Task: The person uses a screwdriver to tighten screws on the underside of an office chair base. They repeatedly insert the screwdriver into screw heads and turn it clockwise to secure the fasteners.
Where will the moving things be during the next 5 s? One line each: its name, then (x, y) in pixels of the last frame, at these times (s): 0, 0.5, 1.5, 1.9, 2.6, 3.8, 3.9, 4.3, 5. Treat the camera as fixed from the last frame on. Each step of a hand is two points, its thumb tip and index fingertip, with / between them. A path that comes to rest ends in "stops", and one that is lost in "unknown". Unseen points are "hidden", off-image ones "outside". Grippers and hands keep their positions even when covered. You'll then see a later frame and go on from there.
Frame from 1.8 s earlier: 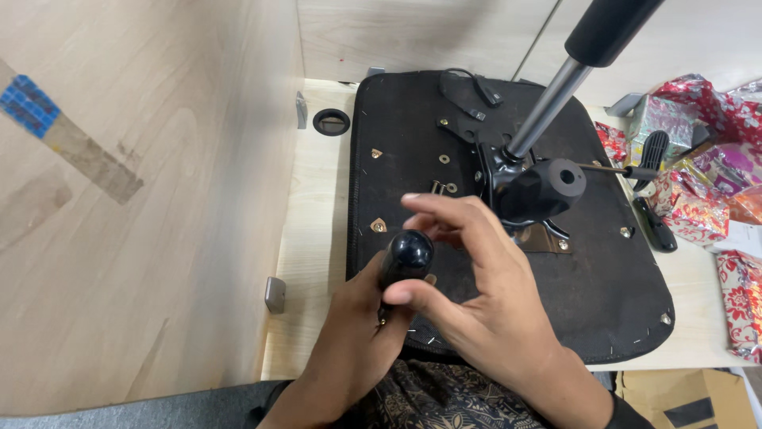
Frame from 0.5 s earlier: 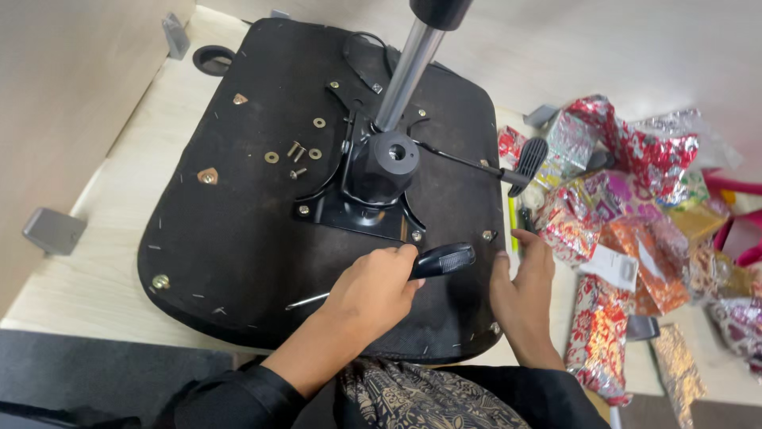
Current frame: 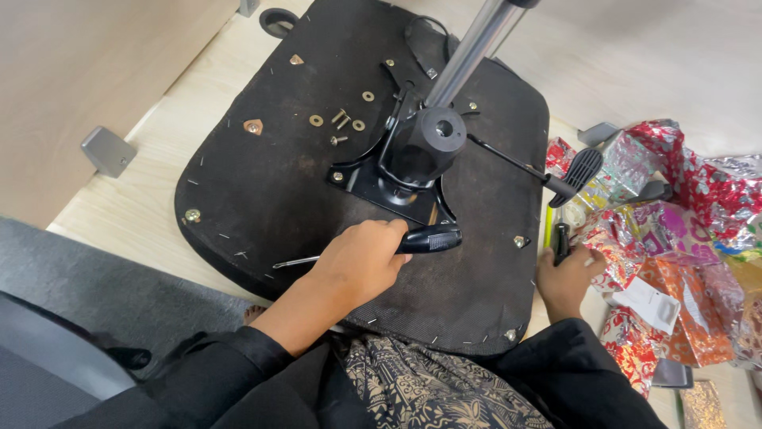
glossy black-handled Phillips screwdriver: (407, 242) (410, 228) (179, 107) stops
flathead screwdriver with textured black handle: (560, 238) (584, 254) (381, 221) (340, 149) (165, 101) (112, 74) (107, 68) (56, 46) (49, 135)
left hand: (407, 254)/(395, 243) (390, 253)/(393, 240) (277, 212)/(289, 186) (208, 153)/(218, 135) (183, 192)/(202, 176) (203, 202)/(216, 186) (203, 201)/(215, 184) (208, 199)/(219, 184) (218, 233)/(187, 248)
right hand: (547, 251)/(579, 247) (598, 277)/(578, 273) (465, 280)/(448, 262) (441, 152)/(407, 180) (235, 141)/(258, 144) (188, 152)/(219, 144) (183, 151)/(217, 144) (138, 160)/(169, 136) outside

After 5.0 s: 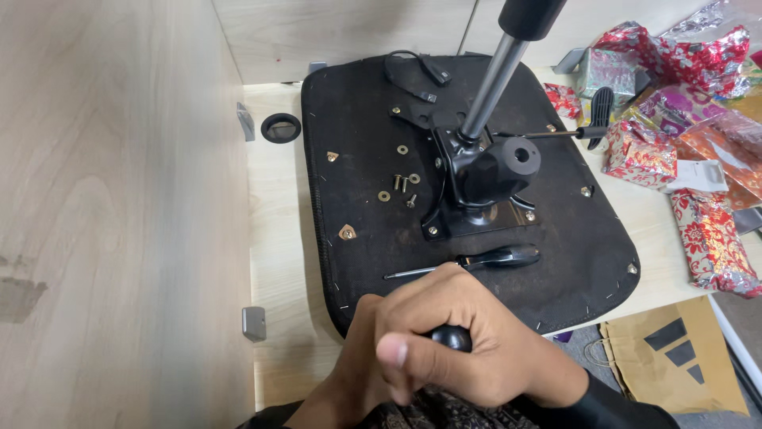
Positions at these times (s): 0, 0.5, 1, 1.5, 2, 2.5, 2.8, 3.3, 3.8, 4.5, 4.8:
flathead screwdriver with textured black handle: (448, 338) (453, 318) (448, 309) (442, 299) (436, 289) (409, 328) (436, 292) (427, 277) (418, 262) (410, 284) (416, 286)
left hand: (450, 326)/(429, 351) (445, 343)/(425, 347) (433, 347)/(434, 331) (432, 297)/(419, 312) (434, 327)/(432, 312) (444, 316)/(431, 284) (446, 310)/(426, 313) (447, 315)/(435, 301) (431, 281)/(415, 283) (417, 313)/(392, 281) (427, 308)/(414, 296)
right hand: (384, 343)/(417, 390) (412, 270)/(419, 352) (365, 281)/(443, 347) (389, 268)/(395, 343) (367, 300)/(418, 354) (405, 234)/(422, 313) (397, 245)/(399, 313) (387, 244)/(444, 319) (369, 229)/(379, 294) (365, 249)/(381, 333) (372, 248)/(376, 321)

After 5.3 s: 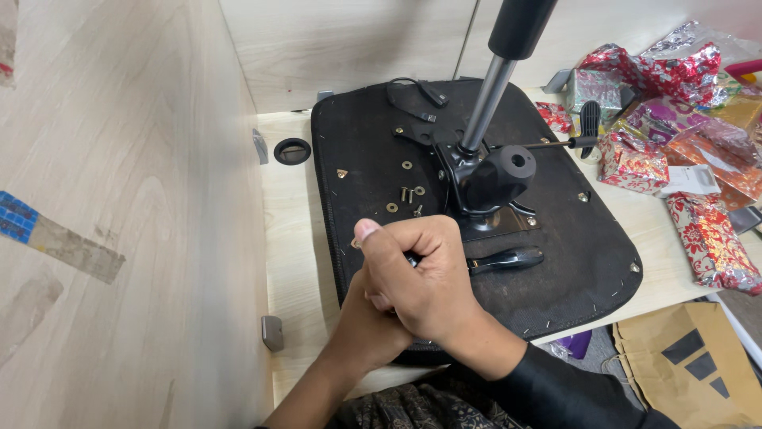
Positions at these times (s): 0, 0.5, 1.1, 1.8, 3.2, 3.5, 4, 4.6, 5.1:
flathead screwdriver with textured black handle: (411, 260) (401, 270) (393, 275) (368, 260) (342, 252) (332, 263) (354, 267) (349, 259) (356, 240)
left hand: (427, 304)/(418, 294) (417, 309)/(408, 263) (401, 309)/(386, 288) (386, 286)/(386, 273) (375, 225)/(363, 238) (359, 233)/(356, 251) (386, 245)/(379, 262) (387, 233)/(374, 243) (388, 230)/(373, 240)
right hand: (366, 229)/(383, 295) (363, 259)/(359, 261) (424, 267)/(400, 246) (391, 343)/(381, 310) (394, 339)/(386, 316) (391, 337)/(385, 316) (394, 337)/(391, 316) (343, 331)/(347, 306) (347, 294)/(351, 273)

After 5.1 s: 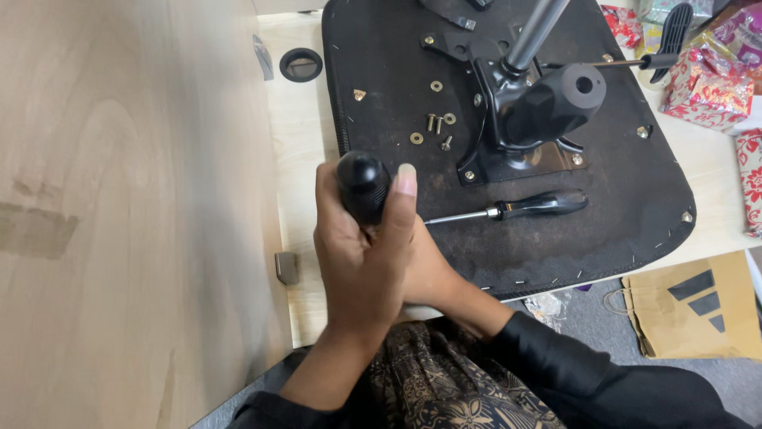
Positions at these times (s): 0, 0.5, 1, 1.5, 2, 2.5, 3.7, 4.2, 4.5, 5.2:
flathead screwdriver with textured black handle: (366, 194) (341, 195) (383, 196) (441, 239) (431, 249) (422, 251) (419, 238) (404, 213) (426, 228) (410, 233)
left hand: (407, 187)/(387, 199) (378, 168)/(364, 175) (419, 198)/(371, 165) (449, 284)/(459, 194) (477, 278)/(431, 224) (457, 303)/(453, 238) (479, 263)/(433, 210) (428, 249)/(429, 189) (472, 256)/(431, 210) (445, 276)/(439, 198)
right hand: (356, 254)/(360, 229) (443, 204)/(386, 165) (391, 245)/(395, 215) (437, 271)/(414, 252) (416, 273)/(406, 243) (423, 303)/(406, 275) (415, 282)/(403, 247) (405, 274)/(388, 230) (406, 273)/(400, 236) (413, 282)/(389, 245)

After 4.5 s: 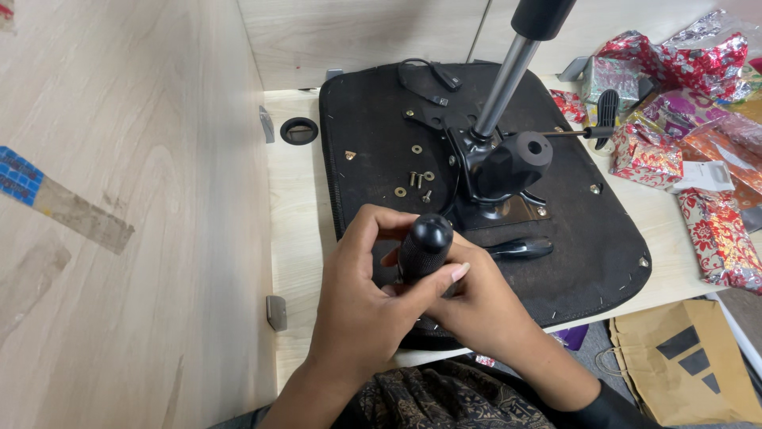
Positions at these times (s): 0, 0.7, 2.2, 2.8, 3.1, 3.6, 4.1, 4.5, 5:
flathead screwdriver with textured black handle: (420, 253) (408, 255) (420, 263) (416, 264) (421, 251) (416, 263) (416, 247) (419, 251) (408, 265)
left hand: (456, 270)/(425, 236) (435, 281)/(431, 224) (455, 285)/(441, 251) (457, 270)/(420, 236) (447, 274)/(433, 224) (442, 292)/(418, 242) (442, 270)/(413, 220) (436, 279)/(420, 226) (443, 284)/(426, 227)
right hand: (403, 294)/(399, 263) (409, 301)/(389, 270) (423, 306)/(402, 236) (405, 301)/(408, 264) (416, 292)/(419, 245) (413, 317)/(400, 263) (419, 280)/(417, 227) (412, 310)/(418, 224) (415, 294)/(415, 226)

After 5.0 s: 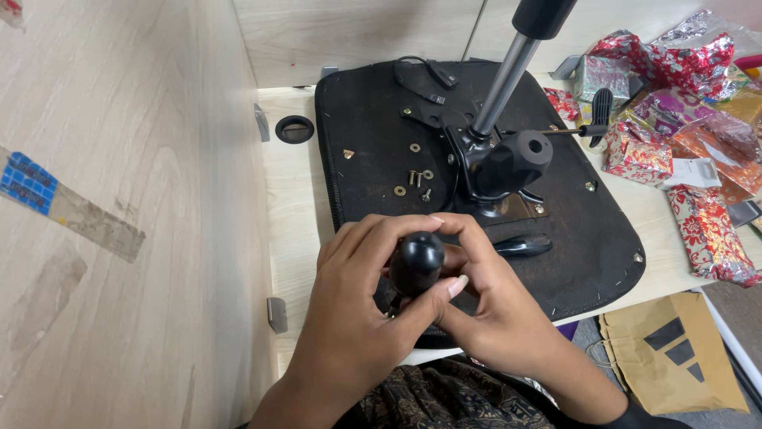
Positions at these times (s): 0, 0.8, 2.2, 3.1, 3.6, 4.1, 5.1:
flathead screwdriver with textured black handle: (414, 267) (408, 255) (422, 260) (419, 264) (422, 244) (428, 263) (417, 261)
left hand: (452, 286)/(434, 228) (454, 271)/(427, 212) (448, 276)/(413, 233) (449, 281)/(428, 244) (446, 265)/(432, 218) (478, 285)/(447, 240) (455, 277)/(430, 237)
right hand: (421, 296)/(419, 227) (415, 294)/(402, 243) (412, 305)/(402, 250) (415, 303)/(399, 243) (426, 286)/(414, 225) (430, 306)/(418, 268) (421, 301)/(408, 275)

